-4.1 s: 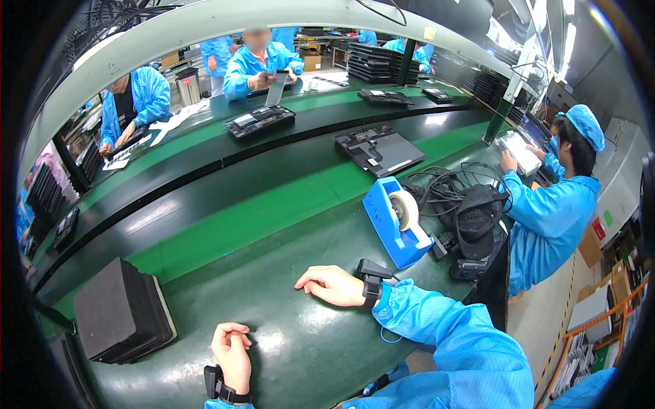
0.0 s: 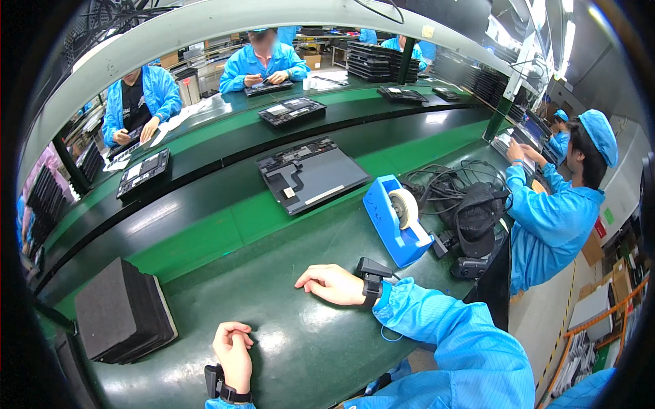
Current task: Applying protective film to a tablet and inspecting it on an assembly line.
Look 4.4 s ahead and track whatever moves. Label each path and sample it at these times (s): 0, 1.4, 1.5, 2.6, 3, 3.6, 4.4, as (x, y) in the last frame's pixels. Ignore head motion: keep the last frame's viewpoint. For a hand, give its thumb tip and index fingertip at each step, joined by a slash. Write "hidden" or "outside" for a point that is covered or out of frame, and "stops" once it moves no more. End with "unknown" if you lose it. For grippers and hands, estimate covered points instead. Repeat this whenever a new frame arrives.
black tablet with film-covered screen: (312, 175) (312, 175) (312, 175) (270, 193) (270, 191) (303, 308) (302, 323)
left hand: (237, 332)/(243, 328) (235, 329)/(241, 326) (234, 328)/(240, 325) (210, 204)/(218, 212) (219, 201)/(225, 205) (235, 314)/(246, 314) (238, 341)/(225, 317)
right hand: (313, 286)/(301, 285) (312, 289)/(310, 286) (312, 289)/(310, 286) (309, 283)/(310, 276) (309, 279)/(311, 273) (368, 286)/(351, 271) (367, 280)/(354, 274)

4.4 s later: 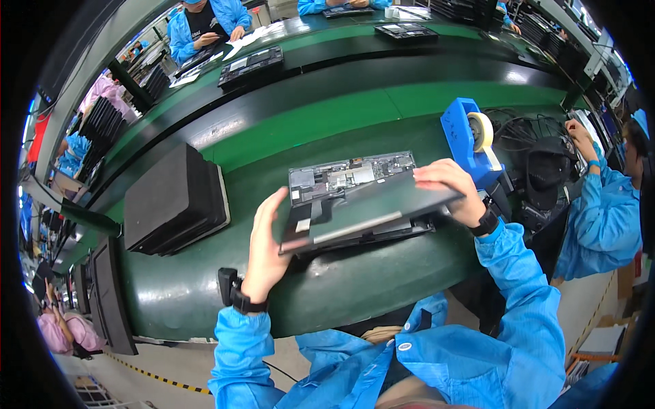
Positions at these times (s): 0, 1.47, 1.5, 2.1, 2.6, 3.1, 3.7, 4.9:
black tablet with film-covered screen: (360, 204) (361, 199) (361, 198) (360, 201) (360, 201) (361, 201) (350, 176) (325, 160)
left hand: (287, 227)/(281, 198) (293, 207)/(294, 210) (294, 207)/(294, 210) (295, 208)/(293, 211) (296, 208)/(293, 211) (296, 204)/(295, 216) (268, 177)/(287, 175) (291, 203)/(289, 184)
right hand: (431, 189)/(420, 178) (416, 164)/(408, 175) (416, 164)/(408, 175) (412, 164)/(410, 179) (410, 174)/(427, 161) (406, 173)/(427, 181) (414, 146)/(401, 150) (491, 153)/(490, 164)

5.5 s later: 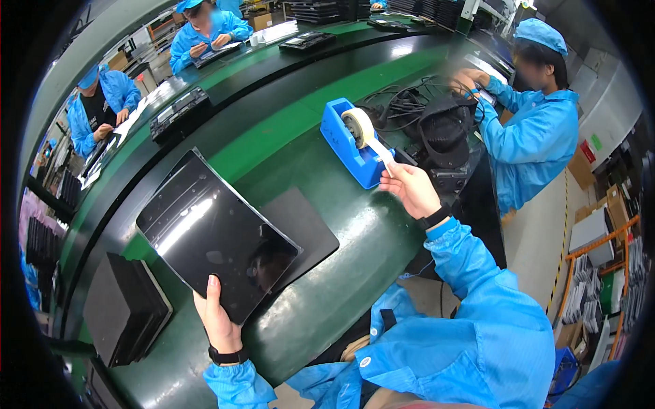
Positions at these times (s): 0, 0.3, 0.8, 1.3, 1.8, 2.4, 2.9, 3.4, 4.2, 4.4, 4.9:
black tablet with film-covered screen: (216, 233) (221, 234) (230, 236) (227, 234) (220, 234) (210, 233) (237, 224) (284, 239) (260, 237) stops
small piece of masking tape: (387, 162) (389, 169) (308, 237) (296, 241) (288, 235) (277, 241) (296, 161) (278, 162) (241, 169) (234, 166) (235, 169)
strip of masking tape: hidden hidden hidden hidden hidden hidden hidden hidden (382, 131) (387, 148) (397, 163)
right hand: (392, 162)/(384, 169) (391, 167)/(392, 169) (312, 237)/(294, 197) (297, 234)/(295, 241) (294, 225)/(289, 227) (275, 246)/(273, 250) (292, 222)/(279, 212) (332, 172)/(321, 178) (388, 130)/(388, 144) (391, 152)/(392, 161) (403, 167)/(398, 172)

